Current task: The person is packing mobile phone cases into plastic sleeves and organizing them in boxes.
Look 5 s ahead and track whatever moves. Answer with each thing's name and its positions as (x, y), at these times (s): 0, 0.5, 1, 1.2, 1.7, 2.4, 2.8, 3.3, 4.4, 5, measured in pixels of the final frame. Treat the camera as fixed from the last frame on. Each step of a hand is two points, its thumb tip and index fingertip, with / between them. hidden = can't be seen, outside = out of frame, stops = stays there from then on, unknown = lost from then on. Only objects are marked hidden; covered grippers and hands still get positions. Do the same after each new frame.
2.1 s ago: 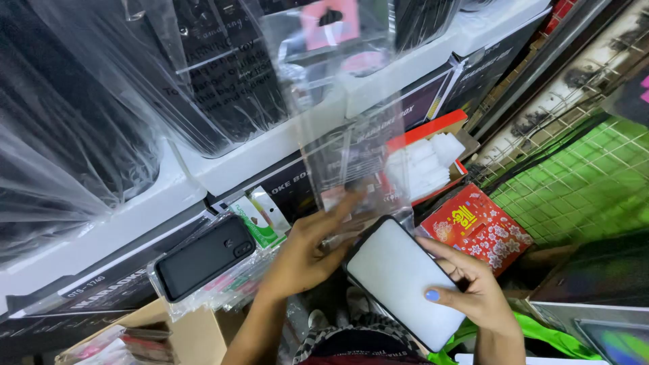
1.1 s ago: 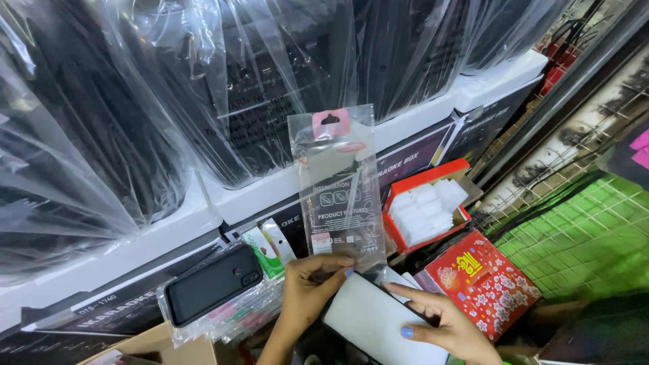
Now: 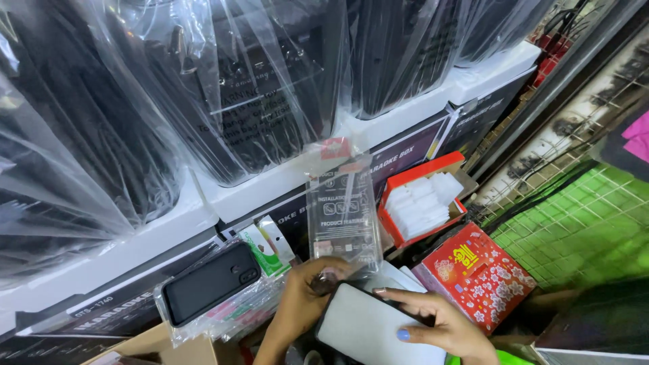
black phone case with white foam insert: (379, 328) (379, 327) (392, 315) (397, 309) (399, 302) (379, 298) (368, 299) (366, 287) (378, 259) (381, 255)
clear plastic sleeve with red hang tab: (341, 211) (334, 210) (334, 180) (332, 160) (341, 168) (289, 195) (303, 195) (338, 216) (372, 229) (378, 230)
left hand: (343, 289)/(346, 267) (334, 277)/(334, 265) (349, 270)/(352, 258) (356, 260)/(359, 247) (349, 257)/(364, 237) (344, 270)/(328, 216) (346, 269)/(347, 245) (360, 278)/(364, 261) (376, 289)/(383, 272) (377, 298)/(382, 270)
right hand: (399, 339)/(378, 294) (402, 338)/(381, 293) (408, 325)/(405, 278) (416, 322)/(416, 280) (422, 313)/(423, 274) (397, 308)/(407, 278) (388, 307)/(402, 272) (381, 299)/(407, 262) (384, 327)/(425, 280) (390, 323)/(418, 269)

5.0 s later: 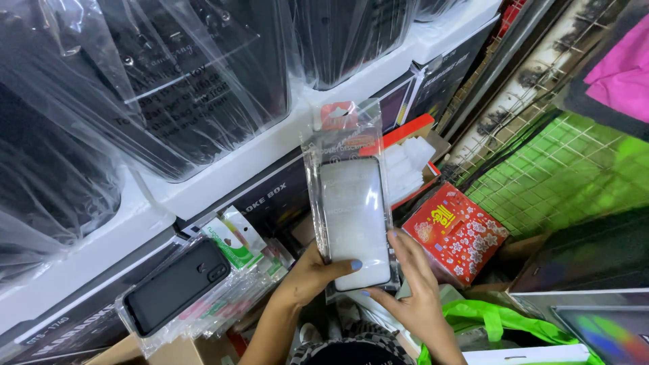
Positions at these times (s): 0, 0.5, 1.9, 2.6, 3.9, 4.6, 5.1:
black phone case with white foam insert: (355, 223) (356, 214) (342, 189) (359, 185) (378, 184) (384, 184) (333, 218)
clear plastic sleeve with red hang tab: (350, 198) (353, 196) (336, 176) (356, 170) (379, 166) (386, 163) (334, 202)
left hand: (354, 267)/(358, 238) (356, 273)/(360, 244) (347, 261)/(351, 246) (354, 253)/(358, 253) (357, 247)/(354, 207) (333, 239)/(349, 247) (282, 273)/(295, 280)
right hand: (368, 290)/(392, 234) (366, 280)/(392, 236) (395, 262)/(403, 222) (396, 253)/(401, 245) (402, 240)/(410, 217) (418, 231)/(402, 218) (344, 249)/(343, 213)

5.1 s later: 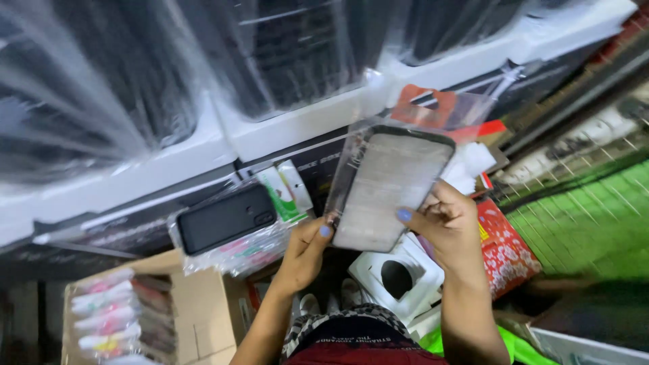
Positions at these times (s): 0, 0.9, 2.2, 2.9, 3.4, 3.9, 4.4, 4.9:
black phone case with white foam insert: (389, 189) (188, 350) (159, 339) stops
clear plastic sleeve with red hang tab: (398, 172) (183, 347) (157, 336) stops
beige phone case: hidden (362, 201) (362, 201) (362, 201) (362, 201) (364, 188) (384, 221) (388, 221)
left hand: (327, 226)/(335, 238) (225, 359)/outside (203, 338)/outside (254, 305)/(218, 304) (300, 294)/(287, 277) (314, 270)/(318, 259) (378, 231)/(381, 222) (375, 234)/(379, 227)
right hand: (401, 220)/(409, 185) (202, 364)/(180, 341) (283, 363)/(272, 359) (376, 212)/(372, 208) (364, 196)/(363, 202) (380, 196)/(379, 201) (397, 221)/(398, 227) (517, 146)/(516, 146)

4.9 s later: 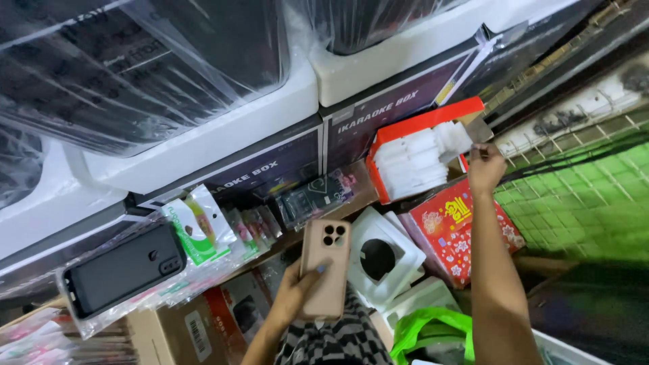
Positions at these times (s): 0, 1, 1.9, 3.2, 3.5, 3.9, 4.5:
beige phone case: (323, 269) (317, 275) outside outside hidden outside hidden
white foam insert sheet: (456, 138) (461, 145) (325, 286) (330, 303) (330, 310) (339, 309) (342, 320)
left hand: (318, 271)/(324, 260) (305, 279)/(310, 276) (297, 242)/(357, 253) (313, 332)/(359, 276) (330, 321)/(356, 273) (334, 323)/(355, 273) (313, 296)/(325, 274)
right hand: (473, 147)/(473, 147) (474, 151)/(479, 144) (360, 245)/(353, 224) (361, 258)/(354, 239) (361, 263)/(354, 247) (369, 268)/(366, 240) (377, 287)/(383, 270)

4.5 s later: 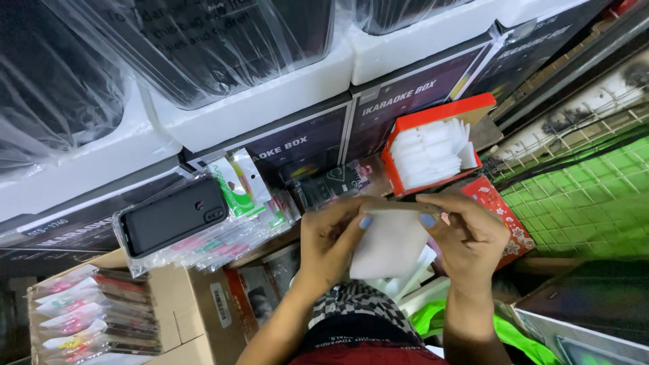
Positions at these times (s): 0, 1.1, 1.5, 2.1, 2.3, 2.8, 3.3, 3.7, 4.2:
beige phone case: (390, 239) (383, 196) (377, 194) (378, 204) (382, 213) (397, 225) (411, 232) (406, 228) (382, 194)
white foam insert sheet: (390, 242) (383, 196) (377, 194) (378, 204) (382, 213) (397, 225) (411, 232) (406, 228) (382, 194)
clear plastic sleeve with pink hang tab: (333, 185) (333, 185) (333, 185) (333, 185) (333, 185) (333, 185) (335, 189) (347, 183) (397, 179)
left hand: (366, 218)/(375, 204) (360, 246)/(374, 232) (356, 246)/(362, 224) (378, 235)/(373, 221) (374, 224)/(376, 223) (352, 212)/(350, 206) (322, 211)/(315, 197) (318, 202)/(319, 191) (340, 236)/(313, 204)
right hand: (422, 216)/(429, 198) (394, 217)/(402, 181) (385, 236)/(384, 229) (399, 207)/(388, 218) (386, 219)/(387, 215) (387, 245)/(397, 237) (407, 252)/(419, 235) (399, 247)/(397, 236) (385, 222)/(382, 211)

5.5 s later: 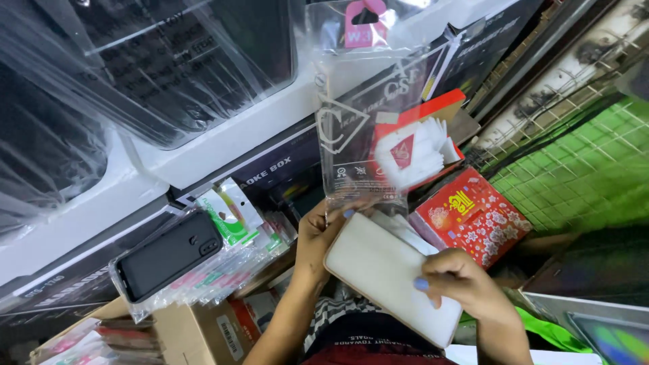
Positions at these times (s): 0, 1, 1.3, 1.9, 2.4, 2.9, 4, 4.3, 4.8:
beige phone case: (393, 279) (401, 284) (396, 289) (408, 212) (397, 217) (439, 192) (413, 250) (409, 244) (396, 242)
white foam insert sheet: (393, 279) (401, 284) (396, 289) (408, 212) (397, 217) (439, 192) (413, 250) (409, 244) (396, 242)
clear plastic sleeve with pink hang tab: (365, 112) (421, 157) (420, 162) (405, 157) (379, 184) (382, 139) (418, 120) (443, 98) (408, 87)
left hand: (350, 214)/(357, 193) (344, 218)/(352, 212) (333, 217)/(347, 223) (362, 237)/(366, 228) (368, 258)/(369, 228) (364, 219)/(365, 209) (392, 217)/(389, 211) (391, 225)/(369, 190) (355, 229)/(359, 206)
right hand: (424, 287)/(433, 295) (426, 279)/(433, 293) (429, 293)/(432, 301) (403, 246)/(405, 241) (405, 243)/(401, 242) (433, 223)/(427, 222) (417, 274)/(422, 289) (418, 272)/(421, 285) (414, 265)/(432, 244)

